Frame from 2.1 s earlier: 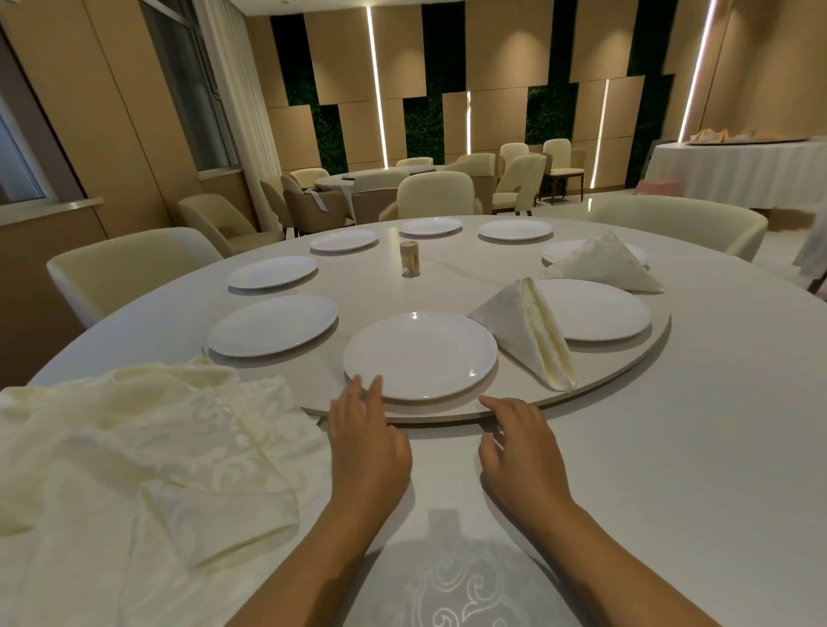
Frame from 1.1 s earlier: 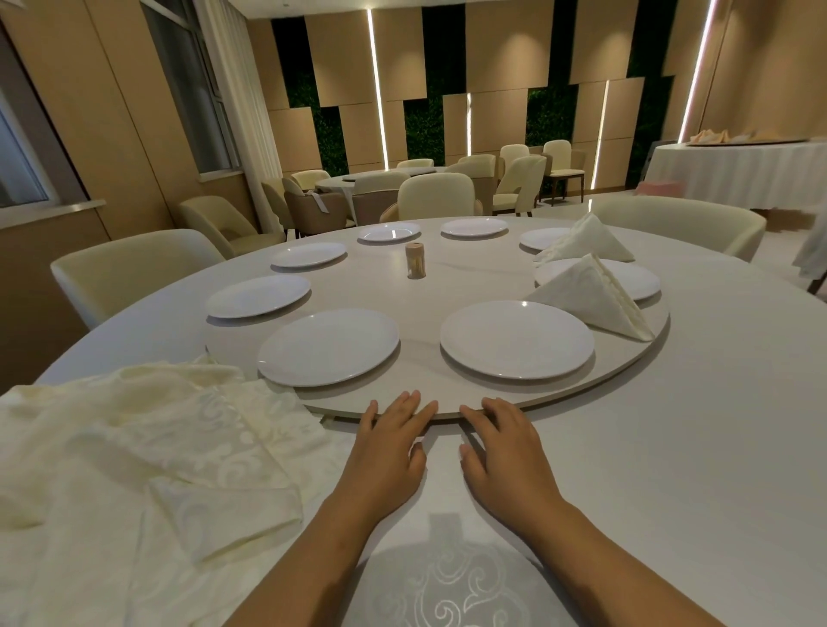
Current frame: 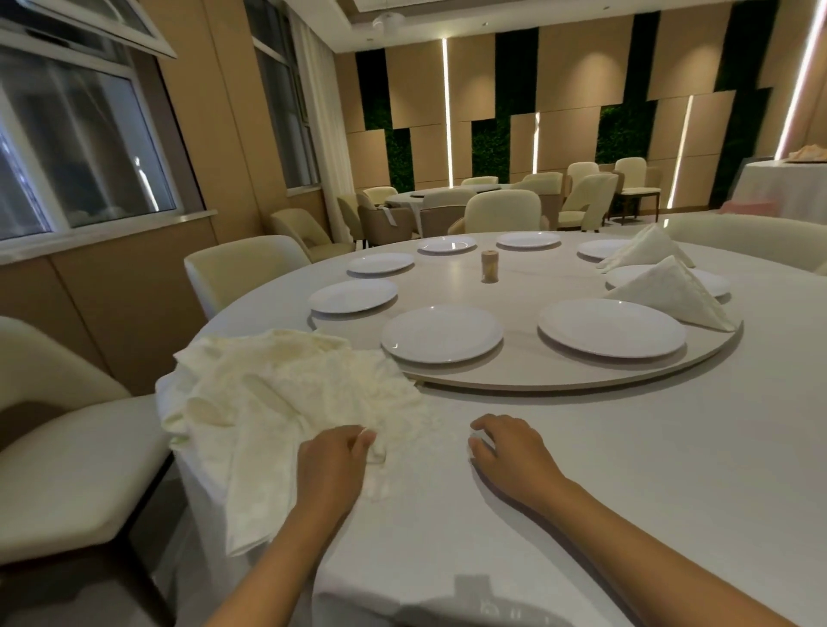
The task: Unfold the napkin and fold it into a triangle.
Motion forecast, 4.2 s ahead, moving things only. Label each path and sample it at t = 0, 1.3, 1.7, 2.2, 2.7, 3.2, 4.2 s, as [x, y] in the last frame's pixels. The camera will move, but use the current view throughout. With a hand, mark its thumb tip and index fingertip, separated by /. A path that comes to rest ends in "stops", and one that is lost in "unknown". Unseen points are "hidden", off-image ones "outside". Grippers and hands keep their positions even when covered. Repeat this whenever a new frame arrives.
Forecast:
cream patterned cloth napkin: [323, 427] [421, 471] [499, 489] [510, 445] [540, 431] [512, 445] [510, 416]
left hand: [371, 425]/[373, 445] [384, 489]/[364, 501] [371, 370]/[399, 394] [421, 260]/[426, 290] [486, 290]/[473, 306] [479, 350]/[474, 349] [492, 314]/[500, 309]
right hand: [470, 432]/[469, 420] [530, 442]/[548, 462] [576, 389]/[587, 423] [601, 301]/[590, 317] [617, 326]/[616, 338] [536, 354]/[536, 346] [542, 316]/[538, 315]

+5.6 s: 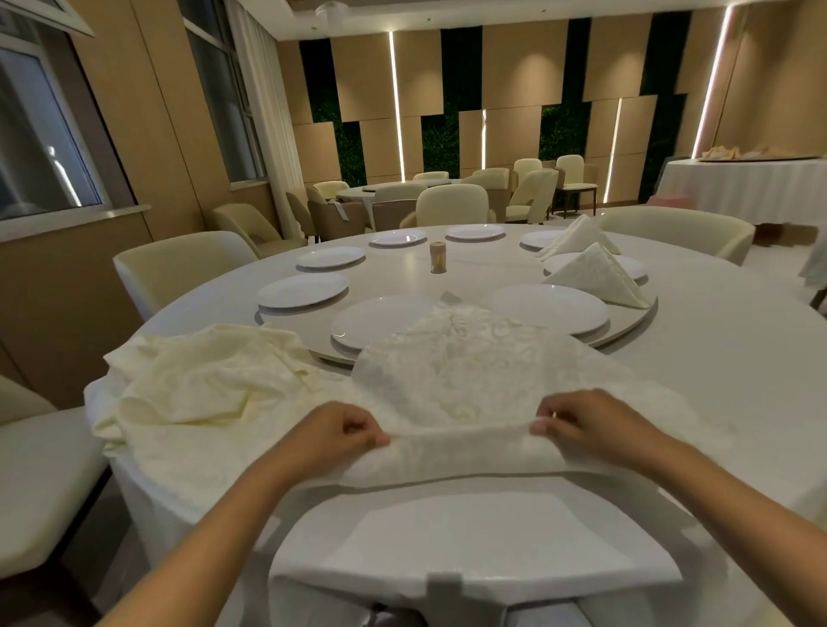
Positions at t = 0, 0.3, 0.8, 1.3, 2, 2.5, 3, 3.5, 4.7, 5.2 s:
cream patterned cloth napkin: [472, 401] [476, 398] [479, 385] [487, 448] [486, 467] [471, 442] [462, 425] [462, 411] [460, 420] [459, 421]
left hand: [390, 427]/[382, 440] [440, 418]/[433, 410] [441, 406]/[443, 403] [440, 411]/[398, 433] [465, 462]/[464, 460] [446, 345]/[426, 358] [445, 342]/[438, 343] [443, 318]/[442, 319] [443, 321]/[432, 310] [452, 449]/[444, 407]
right hand: [526, 416]/[537, 425] [503, 400]/[507, 394] [511, 414]/[512, 420] [528, 419]/[572, 449] [483, 477]/[484, 464] [494, 356]/[514, 364] [479, 347]/[485, 346] [470, 324]/[472, 325] [468, 330]/[474, 323] [458, 417]/[447, 395]

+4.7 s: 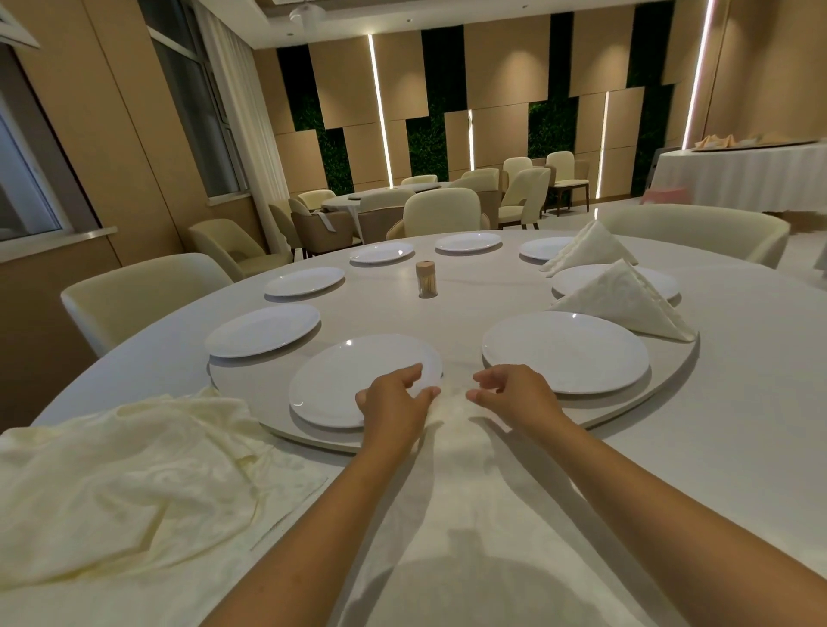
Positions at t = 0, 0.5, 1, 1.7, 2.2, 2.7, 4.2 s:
cream patterned cloth napkin: [463, 524] [461, 562] [423, 593] [443, 572] [477, 568] [460, 576] [468, 587]
left hand: [433, 382]/[418, 364] outside/[439, 522] outside/[294, 573] outside/[415, 552] outside/[414, 554] [596, 617]/[566, 532] [548, 625]/[520, 544]
right hand: [467, 391]/[474, 378] [459, 561]/[442, 511] [467, 600]/[451, 530] [467, 601]/[451, 532] [628, 606]/[610, 523] [641, 588]/[614, 519] [632, 550]/[606, 505]

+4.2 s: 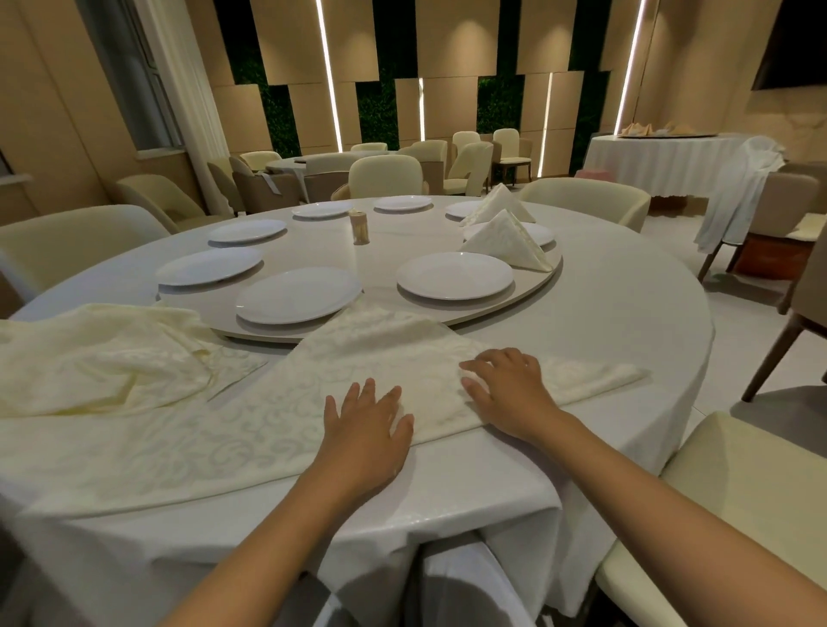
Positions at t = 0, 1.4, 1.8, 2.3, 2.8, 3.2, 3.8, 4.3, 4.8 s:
cream patterned cloth napkin: [362, 401] [342, 395] [348, 438] [401, 421] stops
left hand: [404, 406]/[397, 376] [195, 473]/[200, 480] [236, 405]/[234, 416] [299, 370]/[301, 362] [296, 381]/[294, 378] [305, 383]/[302, 390] [317, 385]/[302, 389] [297, 367]/[288, 359] [302, 371]/[300, 353]
right hand: [464, 373]/[457, 356] [318, 441]/[316, 452] [321, 487]/[320, 505] [332, 428]/[341, 392] [337, 422]/[331, 394] [339, 437]/[329, 423] [334, 435]/[329, 423] [332, 434]/[325, 422] [338, 432]/[327, 431]

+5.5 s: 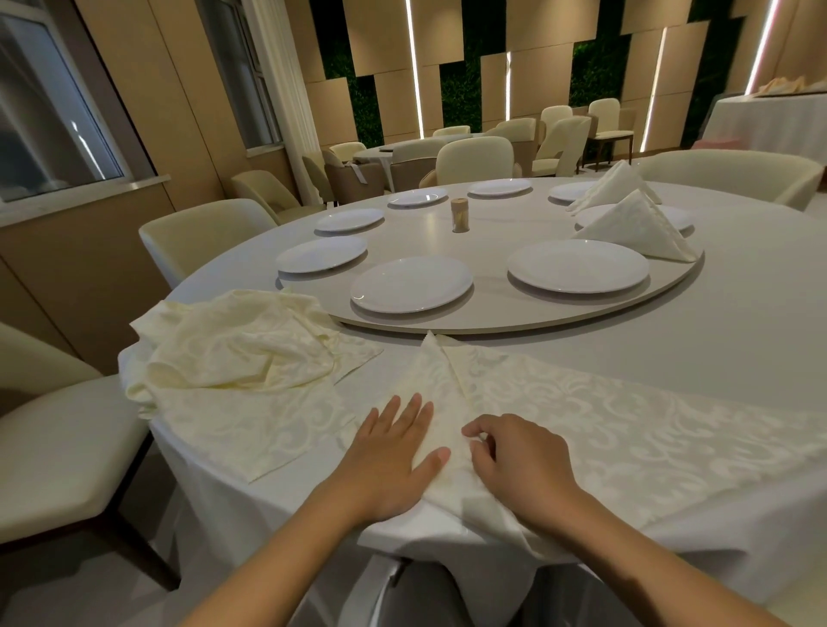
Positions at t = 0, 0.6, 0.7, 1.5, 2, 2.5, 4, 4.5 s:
cream patterned cloth napkin: [530, 427] [532, 432] [535, 438] [547, 454] [483, 437] [474, 431] [463, 448] [470, 426]
left hand: [439, 439]/[434, 401] [441, 449]/[436, 400] [443, 445]/[438, 401] [503, 541]/[497, 545] [489, 516]/[465, 508] [490, 488]/[490, 484] [467, 370]/[455, 357] [465, 336]/[454, 317]
right hand: [469, 424]/[457, 410] [485, 550]/[475, 443] [500, 568]/[484, 453] [591, 534]/[576, 522] [495, 434]/[500, 426] [519, 377]/[517, 364] [496, 367]/[488, 340] [517, 353]/[509, 329]

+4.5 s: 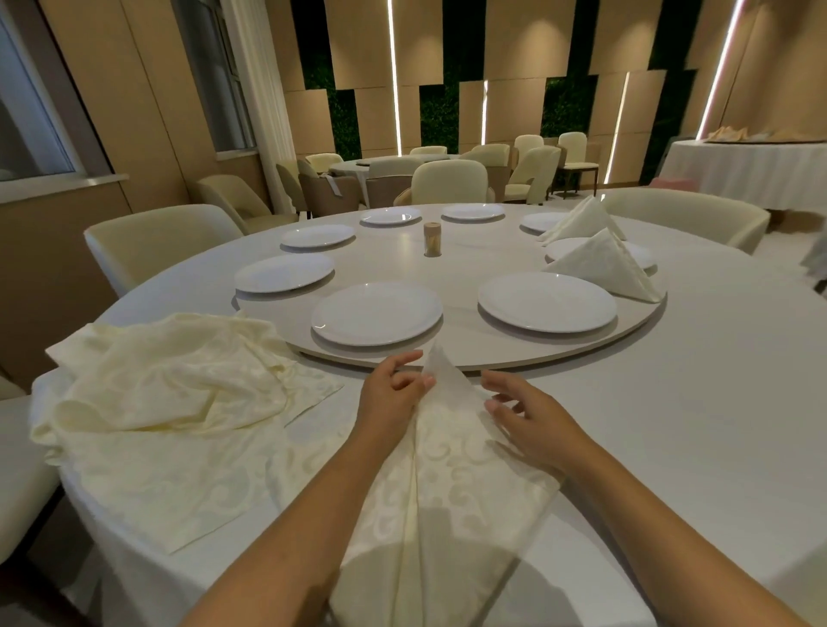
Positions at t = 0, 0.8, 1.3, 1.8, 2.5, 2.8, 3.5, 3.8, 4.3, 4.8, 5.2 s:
cream patterned cloth napkin: [433, 478] [429, 492] [421, 494] [419, 500] [417, 500] [417, 499] [414, 526] [411, 520] [414, 489] [437, 526] [446, 514]
left hand: [431, 378]/[420, 355] [422, 396]/[426, 371] [434, 395]/[422, 364] [439, 407]/[426, 372] [463, 509]/[449, 445] [461, 508]/[448, 445] outside/[383, 610] outside/[387, 605] [370, 594]/[370, 565] [372, 477]/[387, 480] [399, 438]/[401, 446]
right hand: [485, 399]/[478, 371] [496, 436]/[498, 424] [498, 425]/[486, 413] [495, 423]/[478, 413] [474, 493]/[460, 447] [513, 476]/[514, 427] outside/[450, 588] [471, 594]/[458, 565] [463, 562]/[476, 577] [481, 443]/[474, 472] [469, 404]/[493, 426]

